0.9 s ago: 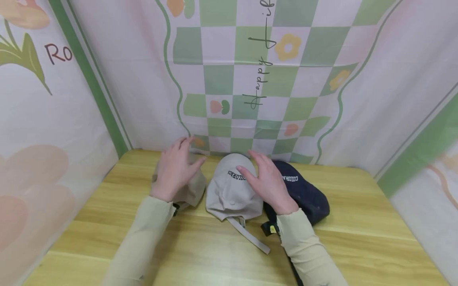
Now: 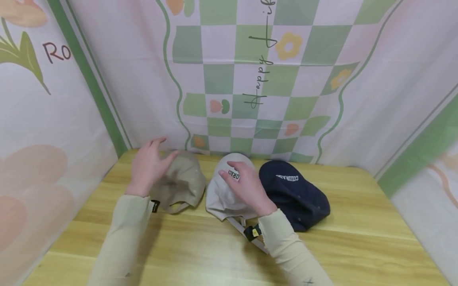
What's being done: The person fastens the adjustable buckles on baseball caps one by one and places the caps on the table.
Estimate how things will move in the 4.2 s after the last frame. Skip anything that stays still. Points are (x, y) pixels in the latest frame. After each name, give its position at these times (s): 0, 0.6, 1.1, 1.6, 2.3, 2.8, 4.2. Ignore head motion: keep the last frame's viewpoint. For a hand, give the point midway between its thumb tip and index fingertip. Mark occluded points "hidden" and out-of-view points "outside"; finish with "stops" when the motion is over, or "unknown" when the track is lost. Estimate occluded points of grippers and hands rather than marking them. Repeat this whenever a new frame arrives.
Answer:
khaki baseball cap: (180, 182) (180, 182) (180, 182) (180, 182) (182, 179) (185, 178) (199, 162)
left hand: (181, 145) (168, 151) (163, 164) (165, 176) (169, 179) (171, 173) (177, 161)
right hand: (233, 167) (223, 174) (219, 178) (213, 185) (213, 196) (215, 190) (225, 172)

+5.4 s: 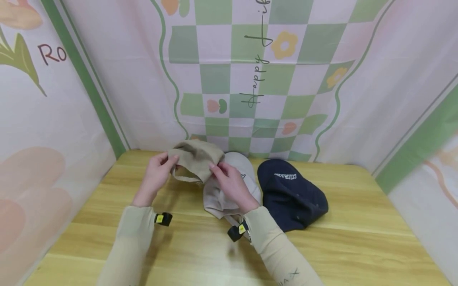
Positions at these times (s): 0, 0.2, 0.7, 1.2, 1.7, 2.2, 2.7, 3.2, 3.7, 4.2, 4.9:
khaki baseball cap: (197, 159) (197, 160) (198, 158) (199, 157) (201, 155) (199, 152) (195, 149) (194, 149) (193, 149) (197, 151) (198, 152)
left hand: (188, 160) (186, 158) (192, 150) (196, 149) (198, 148) (200, 152) (199, 154) (194, 153) (192, 153) (193, 153) (194, 150)
right hand: (220, 166) (220, 170) (217, 179) (210, 184) (209, 186) (215, 179) (220, 177) (224, 173) (224, 173) stops

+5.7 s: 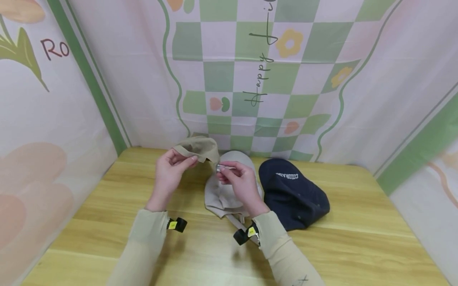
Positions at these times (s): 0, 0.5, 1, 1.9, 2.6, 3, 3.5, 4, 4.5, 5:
left hand: (203, 156) (206, 160) (212, 161) (217, 161) (218, 163) (216, 162) (219, 164) (218, 164) (221, 165) (214, 161)

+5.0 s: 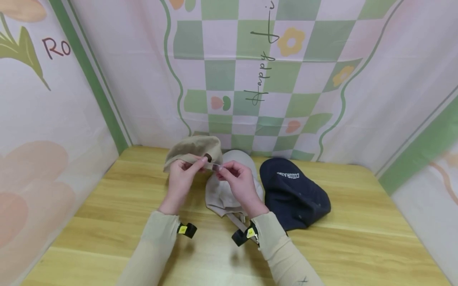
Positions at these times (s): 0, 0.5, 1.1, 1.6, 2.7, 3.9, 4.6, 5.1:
left hand: (215, 160) (197, 154) (191, 152) (193, 153) (199, 155) (207, 155) stops
right hand: (228, 168) (230, 169) (233, 168) (235, 168) (239, 166) (230, 170) (237, 170) (238, 169)

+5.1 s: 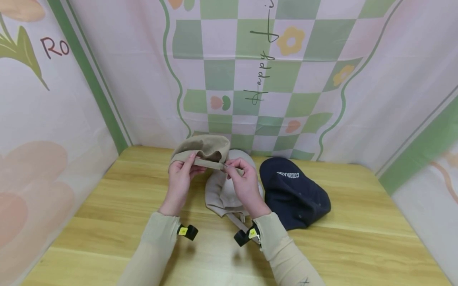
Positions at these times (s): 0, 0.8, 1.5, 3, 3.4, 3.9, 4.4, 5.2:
left hand: (207, 155) (208, 156) (211, 157) (212, 158) (214, 159) (214, 160) (207, 155) (191, 143)
right hand: (237, 169) (238, 170) (241, 170) (226, 169) (227, 167) (230, 166) (233, 166) (234, 164)

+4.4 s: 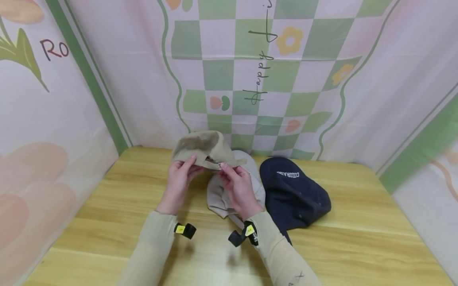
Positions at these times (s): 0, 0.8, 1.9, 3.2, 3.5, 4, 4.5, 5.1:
khaki baseball cap: (203, 149) (205, 150) (198, 154) (175, 150) (175, 145) (160, 136) (153, 153) (154, 173)
left hand: (207, 156) (191, 144) (181, 148) (155, 143) (151, 141) (137, 133) (132, 147) (139, 167)
right hand: (233, 166) (234, 164) (236, 162) (216, 161) (215, 154) (203, 144) (194, 165) (189, 182)

